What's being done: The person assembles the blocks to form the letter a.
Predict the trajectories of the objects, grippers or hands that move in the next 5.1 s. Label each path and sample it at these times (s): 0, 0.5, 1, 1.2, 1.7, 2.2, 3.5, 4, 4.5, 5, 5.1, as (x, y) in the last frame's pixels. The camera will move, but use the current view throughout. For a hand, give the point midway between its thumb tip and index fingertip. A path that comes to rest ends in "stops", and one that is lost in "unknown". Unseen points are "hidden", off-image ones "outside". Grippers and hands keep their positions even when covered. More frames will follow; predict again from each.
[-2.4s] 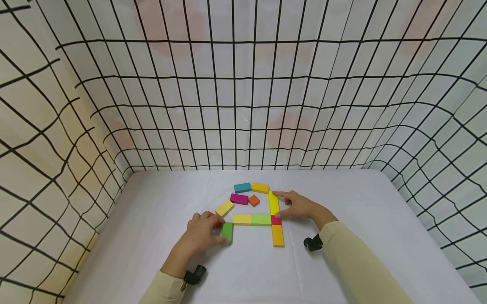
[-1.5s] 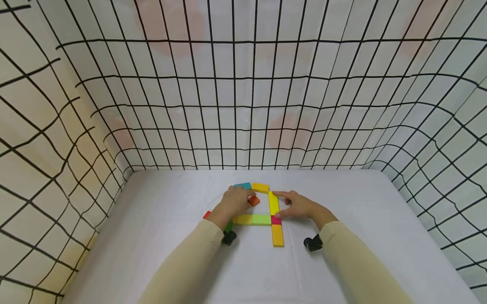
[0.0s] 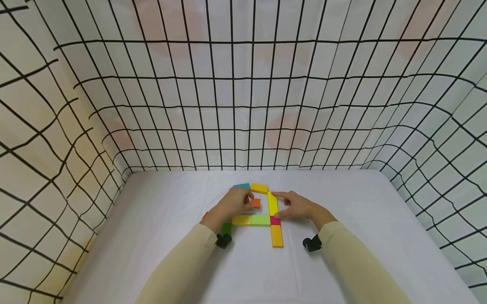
small orange square block: (256, 203) (258, 209) (261, 222) (262, 227) (267, 250) (270, 255) stops
left hand: (258, 203) (261, 209) (264, 223) (264, 228) (268, 248) (271, 253) (273, 254) (274, 253) (263, 240) (226, 214) (220, 214)

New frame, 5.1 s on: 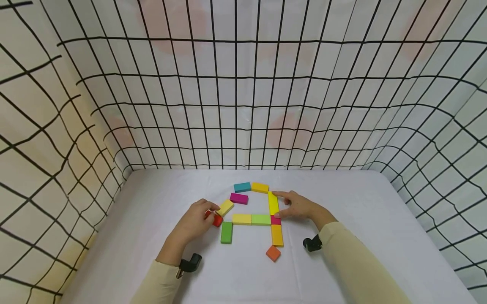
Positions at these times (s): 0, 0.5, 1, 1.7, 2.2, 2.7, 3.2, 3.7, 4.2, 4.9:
red rectangular block: (215, 219) (213, 219) (208, 219) (208, 218) (209, 217) (213, 216) (231, 227) (245, 248) (242, 249) (239, 252)
left hand: (221, 213) (216, 219) (210, 220) (212, 219) (212, 220) (218, 219) (235, 231) (249, 250) (240, 251) (242, 251)

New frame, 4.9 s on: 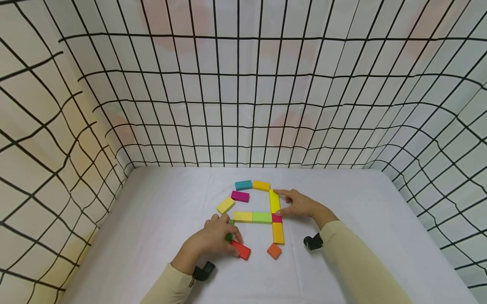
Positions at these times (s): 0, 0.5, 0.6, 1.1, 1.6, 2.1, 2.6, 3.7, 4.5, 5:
pale yellow rectangular block: (226, 205) (226, 205) (226, 205) (226, 205) (226, 205) (226, 205) (225, 206) (228, 206) (257, 252) (257, 258)
left hand: (243, 249) (241, 250) (240, 250) (239, 249) (239, 240) (225, 211) (224, 208) (228, 209) (253, 251) (255, 257)

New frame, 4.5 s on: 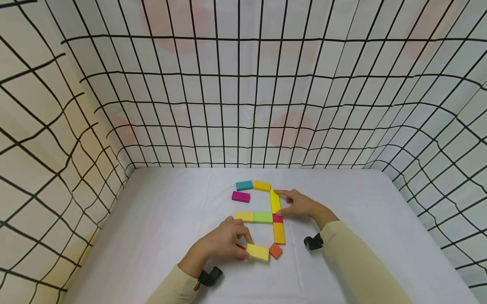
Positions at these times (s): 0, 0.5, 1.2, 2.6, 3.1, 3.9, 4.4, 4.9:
left hand: (254, 251) (256, 257) (257, 256) (236, 232) (232, 227) stops
right hand: (278, 202) (277, 202) (278, 202) (278, 202) (278, 202) (278, 197) (251, 198) (250, 200)

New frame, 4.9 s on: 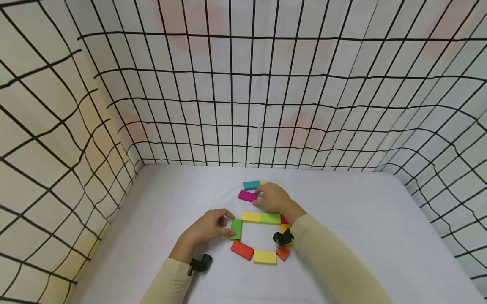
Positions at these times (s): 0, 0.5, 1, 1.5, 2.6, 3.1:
magenta rectangular block: (247, 196) (251, 196) (256, 201) (267, 215) (303, 260) (302, 263)
right hand: (258, 200) (260, 199) (266, 205) (277, 221) (312, 264) (312, 272)

